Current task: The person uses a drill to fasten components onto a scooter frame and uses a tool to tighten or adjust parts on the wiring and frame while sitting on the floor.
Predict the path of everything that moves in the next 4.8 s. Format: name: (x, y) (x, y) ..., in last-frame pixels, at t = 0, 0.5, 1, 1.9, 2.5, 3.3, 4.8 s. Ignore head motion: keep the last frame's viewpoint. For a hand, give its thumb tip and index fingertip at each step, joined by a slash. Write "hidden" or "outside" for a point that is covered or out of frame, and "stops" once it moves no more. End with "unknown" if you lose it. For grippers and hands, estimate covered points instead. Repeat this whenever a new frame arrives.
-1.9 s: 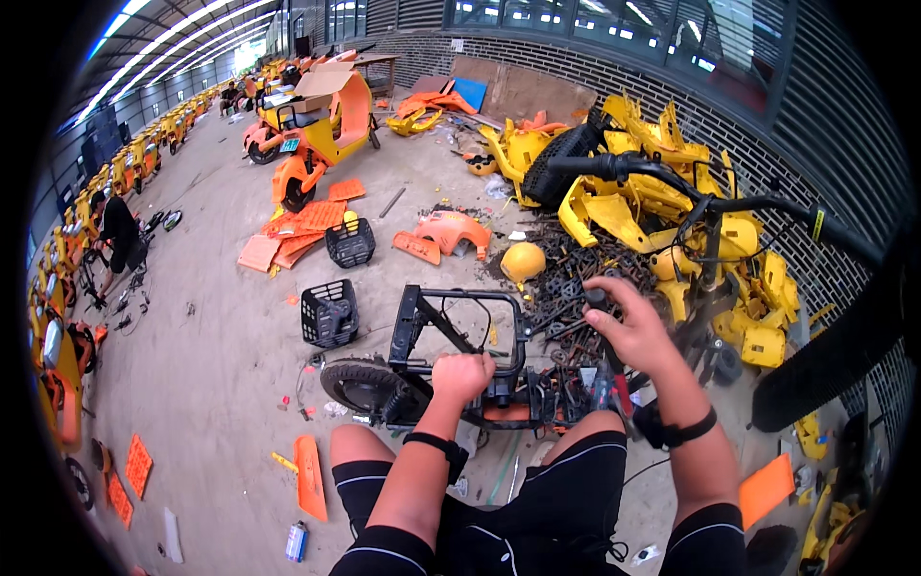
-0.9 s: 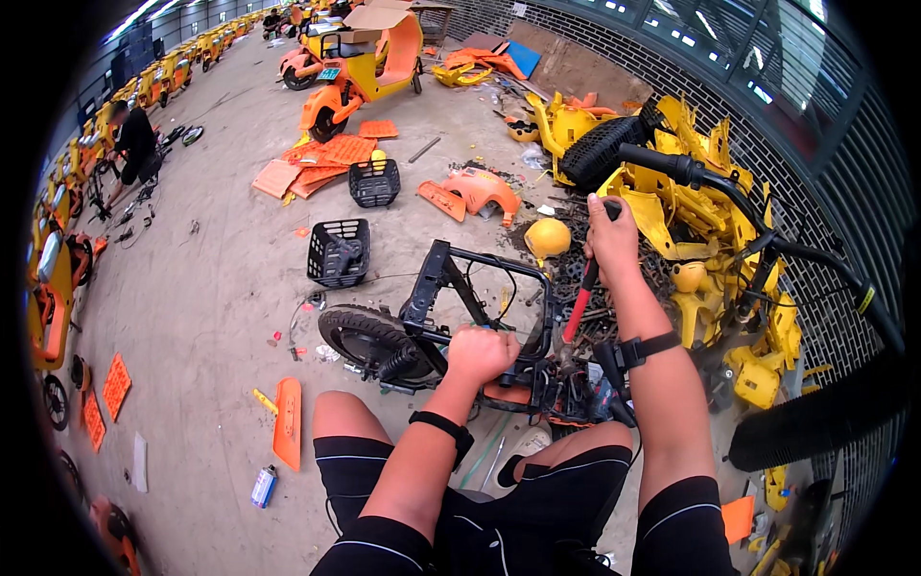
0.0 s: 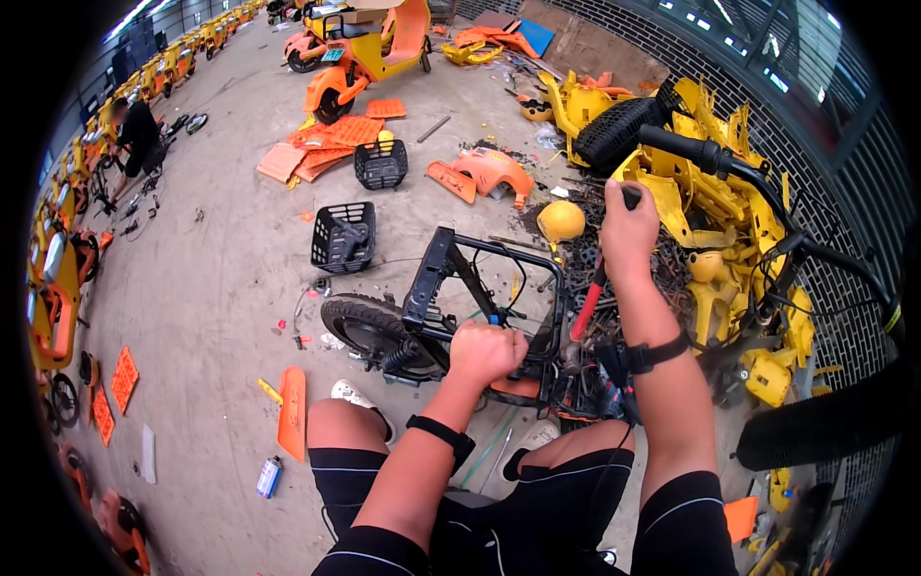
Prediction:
hammer with red and black handle: (597, 284) (606, 305) (629, 309) (592, 277) (582, 279) (638, 313) (818, 324)
right hand: (610, 184)/(612, 192) (637, 221)/(641, 228) (631, 222)/(631, 239) (542, 200)/(548, 214) (528, 210)/(537, 226) (697, 258)/(690, 275) (862, 415)/(865, 403)

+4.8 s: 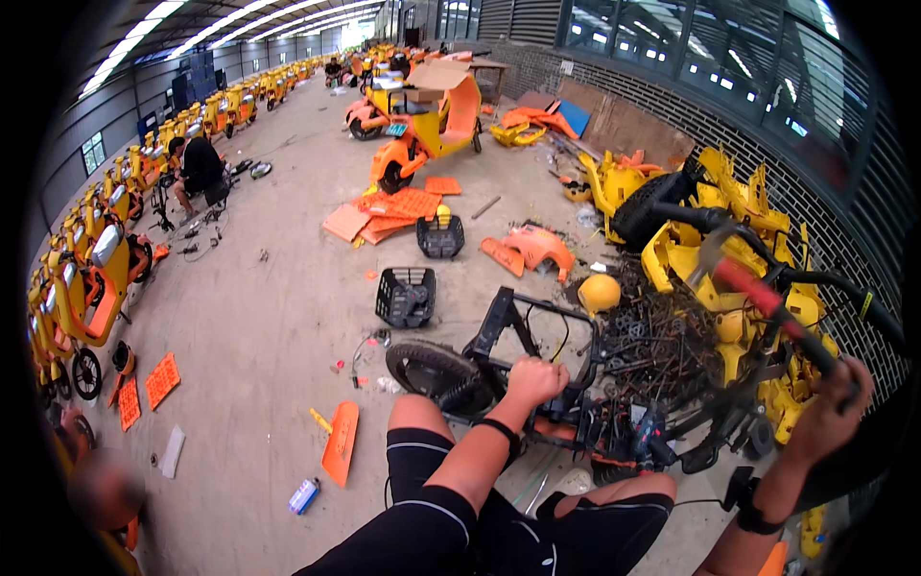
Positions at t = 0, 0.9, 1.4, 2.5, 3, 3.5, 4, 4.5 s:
hammer with red and black handle: (777, 312) (622, 431) (592, 443) (567, 430) (570, 425) (586, 427) (624, 436) (612, 438)
right hand: (833, 368)/(838, 362) (592, 442)/(587, 452) (573, 452)/(568, 463) (548, 443)/(546, 451) (559, 431)/(553, 437) (571, 434)/(564, 436) (595, 432)/(598, 427) (577, 443)/(574, 425)

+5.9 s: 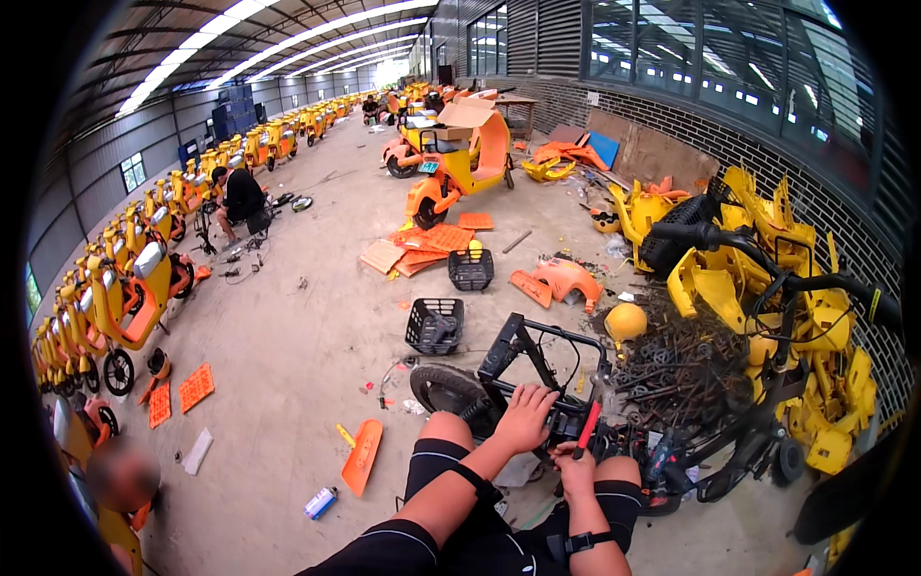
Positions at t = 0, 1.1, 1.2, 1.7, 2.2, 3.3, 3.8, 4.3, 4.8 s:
hammer with red and black handle: (584, 436) (570, 437) (569, 433) (560, 433) (562, 439) (552, 413) (558, 408) (548, 411) (537, 413)
left hand: (544, 426)/(554, 393) (552, 441)/(553, 390) (563, 435)/(551, 388) (566, 422)/(547, 391) (565, 420)/(547, 393) (559, 417)/(550, 395) (563, 420)/(553, 396) (554, 420)/(547, 391) (560, 427)/(556, 400)
right hand: (557, 457)/(560, 448) (550, 461)/(551, 452) (551, 463)/(552, 456) (545, 461)/(548, 457) (549, 480)/(557, 469) (526, 462)/(532, 461) (530, 459)/(535, 450) (525, 445)/(529, 445) (533, 457)/(543, 445)

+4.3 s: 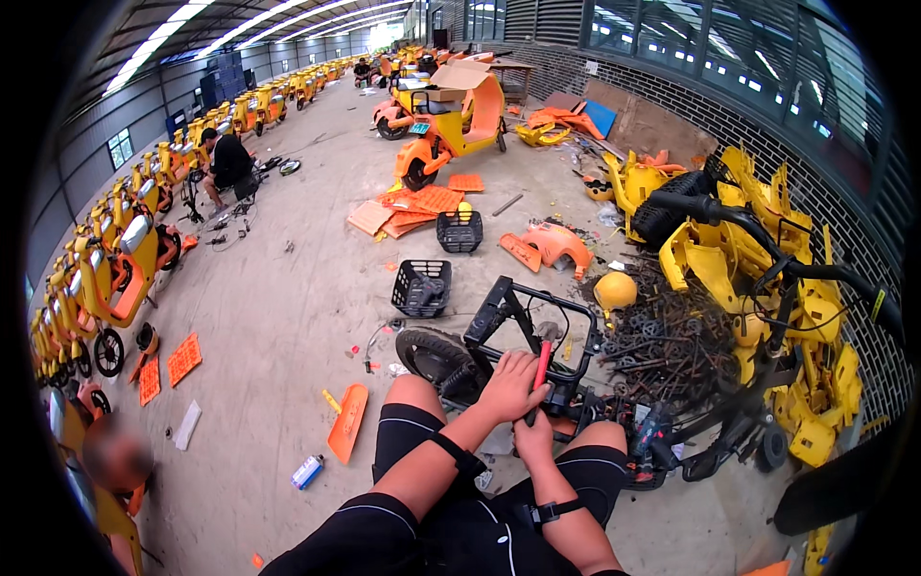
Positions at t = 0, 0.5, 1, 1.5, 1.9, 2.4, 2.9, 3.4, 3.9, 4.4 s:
hammer with red and black handle: (540, 379) (528, 380) (533, 380) (594, 369) (685, 361) (646, 358) (646, 310) (627, 307) (620, 332) (646, 315)
left hand: (546, 389)/(539, 358) (551, 396)/(548, 368) (532, 358)/(540, 368) (574, 351)/(592, 359) (573, 354)/(551, 356) (556, 346)/(547, 347) stops
right hand: (515, 413)/(519, 413) (522, 426)/(533, 414) (519, 423)/(511, 422) (579, 398)/(598, 352) (729, 309)/(712, 320) (660, 320)/(657, 315) (642, 285)/(644, 275) (618, 292)/(622, 288) (615, 295)/(624, 288) (665, 272)/(670, 269)

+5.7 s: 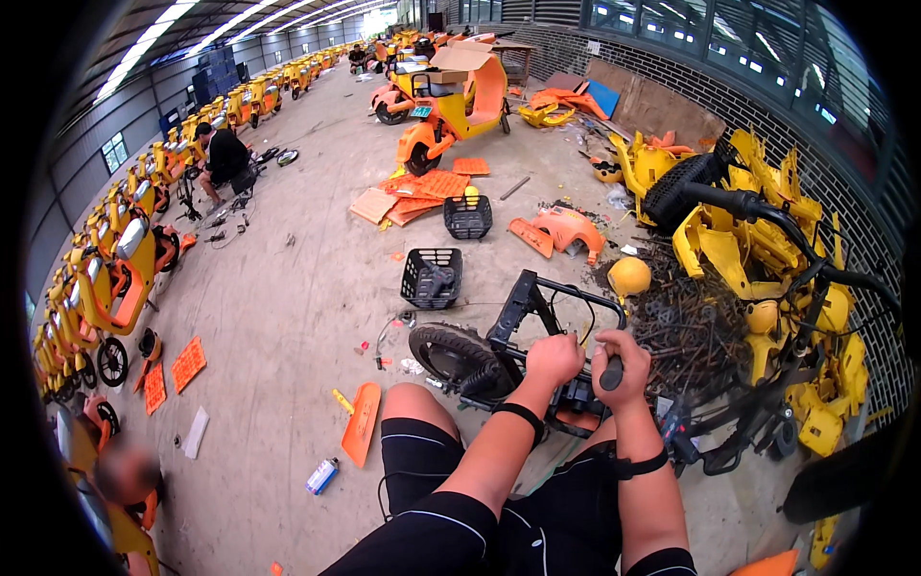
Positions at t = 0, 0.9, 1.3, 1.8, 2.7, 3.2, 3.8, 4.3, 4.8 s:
hammer with red and black handle: (612, 369) (626, 366) (631, 368) (642, 366) (643, 366) (616, 382) (613, 392) (619, 395) (667, 395)
right hand: (599, 349)/(600, 341) (629, 362)/(627, 362) (637, 370)/(637, 367) (660, 364)/(660, 361) (664, 362)/(664, 358) (598, 391)/(598, 391) (584, 411)/(583, 410) (590, 408)/(595, 409) (636, 401)/(646, 393)

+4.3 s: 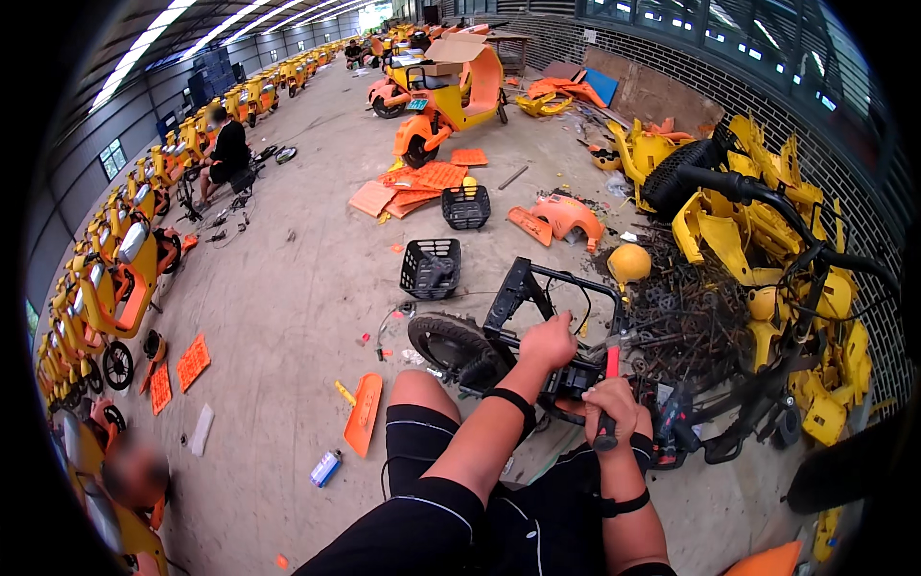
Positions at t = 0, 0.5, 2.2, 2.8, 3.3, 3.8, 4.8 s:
hammer with red and black handle: (612, 380) (654, 379) (636, 313) (648, 329) (634, 344) (627, 339) (631, 329)
right hand: (583, 393)/(587, 395) (623, 385)/(629, 375) (624, 302)/(623, 297) (640, 334)/(642, 328) (615, 362)/(619, 358) (588, 361)/(592, 356) (619, 344)/(616, 339)

